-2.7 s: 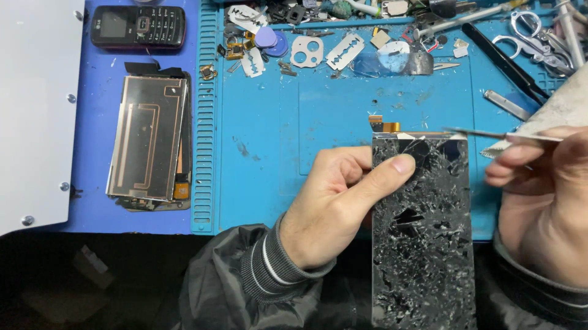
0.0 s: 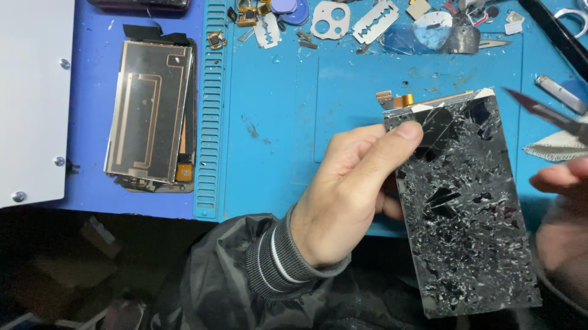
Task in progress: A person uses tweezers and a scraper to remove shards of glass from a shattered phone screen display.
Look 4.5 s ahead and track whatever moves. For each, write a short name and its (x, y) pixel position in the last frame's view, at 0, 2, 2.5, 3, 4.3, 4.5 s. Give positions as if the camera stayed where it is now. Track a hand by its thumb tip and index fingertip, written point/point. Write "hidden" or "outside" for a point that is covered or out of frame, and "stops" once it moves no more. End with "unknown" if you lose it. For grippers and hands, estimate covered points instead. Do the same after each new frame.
shattered phone screen: (462, 204) (470, 174) (477, 176) (481, 177) (467, 191) (468, 192)
metal scalpel: (562, 121) hidden hidden (542, 142) (529, 137) (528, 138)
left hand: (407, 132)/(429, 164) (418, 134)/(433, 167) (422, 134)/(435, 174) (424, 133)/(438, 175) (412, 127)/(422, 169) (412, 128)/(420, 172)

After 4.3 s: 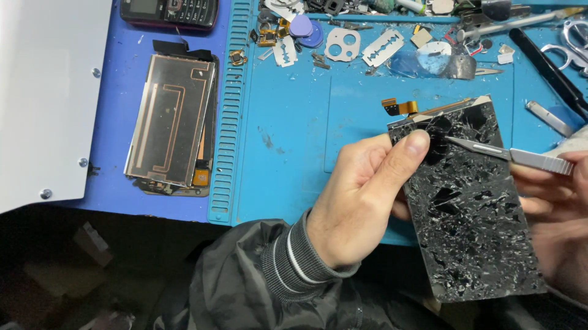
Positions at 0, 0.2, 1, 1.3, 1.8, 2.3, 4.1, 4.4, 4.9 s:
shattered phone screen: (464, 200) (465, 201) (459, 213) (455, 218) (456, 210) (462, 226) (449, 172) (450, 175) (452, 177)
metal scalpel: (519, 157) (519, 158) (512, 162) (509, 166) (531, 172) (542, 160) (516, 170) (530, 161) (521, 167)
left hand: (416, 142)/(423, 180) (416, 142)/(422, 182) (418, 148)/(417, 189) (416, 148)/(424, 180) (418, 148)/(419, 180) (419, 144)/(434, 182) (417, 148)/(414, 184) (412, 145)/(413, 182) (414, 149)/(410, 187)
right hand: outside/(561, 155) outside/(558, 152) outside/(560, 152) outside/(565, 163) (562, 213)/(581, 177) outside/(566, 162) (546, 208)/(524, 163) (575, 221)/(544, 177) (572, 212)/(546, 166)

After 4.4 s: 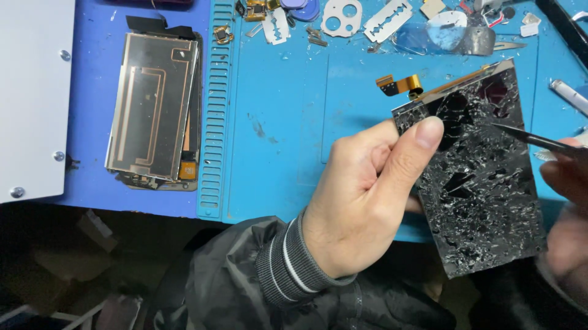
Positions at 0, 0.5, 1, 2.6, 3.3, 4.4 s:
shattered phone screen: (473, 170) (475, 173) (481, 175) (472, 181) (495, 184) (483, 175)
metal scalpel: (551, 145) (539, 151) (547, 149) (544, 148) (551, 144) (534, 141)
left hand: (428, 134)/(426, 176) (431, 139)/(423, 183) (437, 141)/(419, 189) (436, 129)/(407, 183) (443, 127)/(434, 180) (428, 118)/(414, 167)
right hand: outside/(565, 162) outside/(567, 150) outside/(571, 158) (579, 189)/(558, 153) (580, 175)/(549, 160) (561, 216)/(567, 177)

